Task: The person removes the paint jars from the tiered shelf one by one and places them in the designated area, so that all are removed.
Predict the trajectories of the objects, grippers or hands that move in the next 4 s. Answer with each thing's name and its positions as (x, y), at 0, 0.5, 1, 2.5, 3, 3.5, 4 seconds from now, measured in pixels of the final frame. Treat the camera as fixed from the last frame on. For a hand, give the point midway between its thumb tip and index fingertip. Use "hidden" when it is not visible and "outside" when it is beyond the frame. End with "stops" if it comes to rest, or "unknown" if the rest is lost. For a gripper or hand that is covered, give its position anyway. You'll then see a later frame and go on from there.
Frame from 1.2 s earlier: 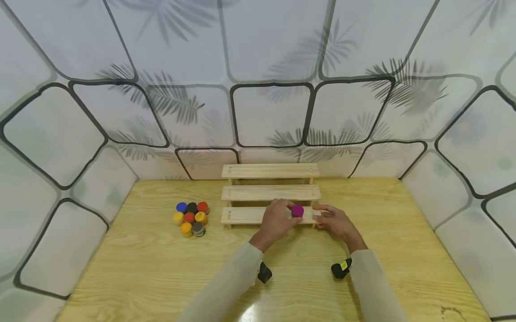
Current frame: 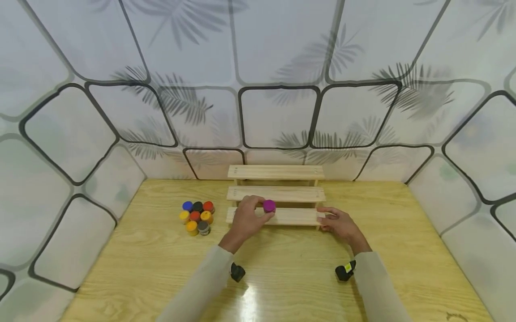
paint jar with purple lid: (269, 207) (245, 201) (225, 200) (178, 216) (176, 223) (178, 227) (180, 227)
left hand: (270, 208) (246, 203) (226, 202) (180, 218) (177, 225) (177, 229) (181, 229)

